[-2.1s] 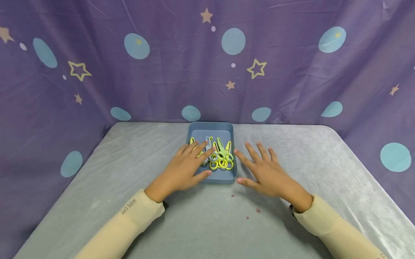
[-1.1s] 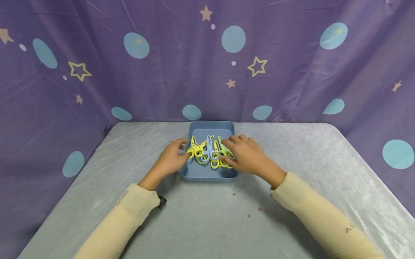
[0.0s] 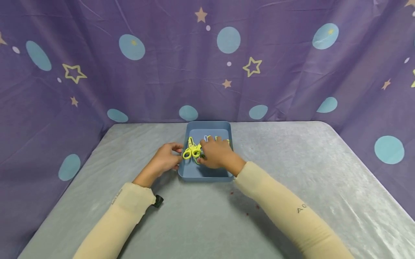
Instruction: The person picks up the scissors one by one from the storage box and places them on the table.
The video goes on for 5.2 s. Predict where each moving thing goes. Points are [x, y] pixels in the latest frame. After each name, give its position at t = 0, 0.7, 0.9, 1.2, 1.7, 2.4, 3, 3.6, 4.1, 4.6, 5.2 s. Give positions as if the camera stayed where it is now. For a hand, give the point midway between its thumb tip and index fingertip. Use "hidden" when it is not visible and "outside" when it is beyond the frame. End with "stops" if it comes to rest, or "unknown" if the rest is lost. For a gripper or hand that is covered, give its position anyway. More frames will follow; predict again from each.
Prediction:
blue scissors: [206, 138] [205, 140] [206, 140] [210, 139] [209, 137] [218, 130] [235, 124] [244, 125] [243, 126] [241, 132] [245, 141]
right hand: [195, 153] [193, 154] [193, 154] [197, 154] [200, 151] [212, 149] [226, 140] [234, 141] [233, 141] [232, 145] [233, 140]

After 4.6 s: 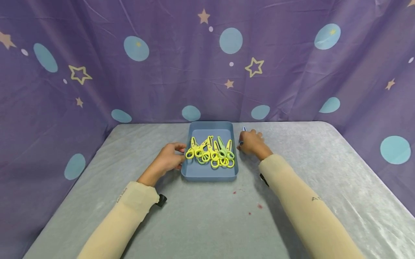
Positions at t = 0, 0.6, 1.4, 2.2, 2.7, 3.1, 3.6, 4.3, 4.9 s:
blue scissors: [244, 132] [248, 141] stops
yellow scissors: [194, 149] [194, 149] [194, 149] [194, 149] [194, 149] [194, 146] [198, 143] stops
right hand: [235, 145] [235, 140] [214, 136] [193, 144] [186, 154] [186, 156] [190, 156] [193, 152] [196, 157]

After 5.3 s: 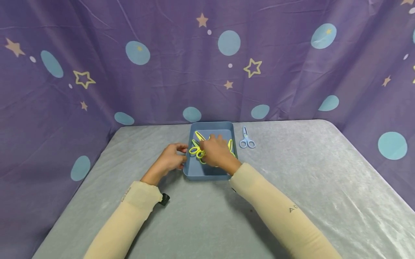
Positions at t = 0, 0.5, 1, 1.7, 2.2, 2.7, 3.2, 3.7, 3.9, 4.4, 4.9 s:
yellow scissors: [201, 137] [206, 134] [213, 131] [228, 125] [246, 118] [259, 119] [261, 125] [264, 132] [265, 136] [265, 137] [267, 140]
right hand: [198, 155] [201, 152] [208, 150] [221, 141] [235, 134] [246, 134] [252, 141] [254, 144] [257, 143] [256, 145] [251, 141]

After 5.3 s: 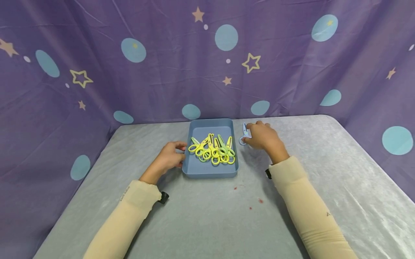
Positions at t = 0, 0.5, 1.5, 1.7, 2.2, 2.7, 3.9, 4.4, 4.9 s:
yellow scissors: [211, 147] [211, 147] [211, 147] [211, 147] [208, 136] [208, 137] [204, 133] [210, 130] [229, 121]
right hand: [240, 133] [222, 135] [197, 148] [196, 150] [195, 152] [197, 152] [198, 150] [208, 145] [222, 139]

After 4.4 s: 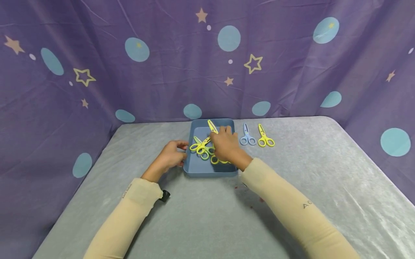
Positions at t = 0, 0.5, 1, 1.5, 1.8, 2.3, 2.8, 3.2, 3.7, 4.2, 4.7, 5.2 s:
yellow scissors: [213, 129] [233, 120] [248, 117] [264, 117] [272, 118] [274, 121] [276, 123] [276, 129] [276, 132] stops
right hand: [209, 144] [223, 139] [235, 132] [251, 133] [260, 134] [266, 137] [268, 138] [268, 141] [268, 143] [265, 138] [254, 135] [240, 134]

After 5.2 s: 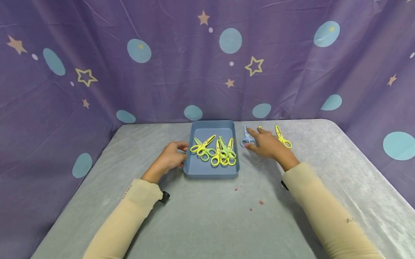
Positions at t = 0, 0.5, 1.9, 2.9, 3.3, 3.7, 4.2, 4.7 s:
light green scissors: [225, 148] [225, 148] [225, 148] [215, 140] stops
right hand: [241, 136] [226, 139] [199, 154] [197, 156] [200, 154] stops

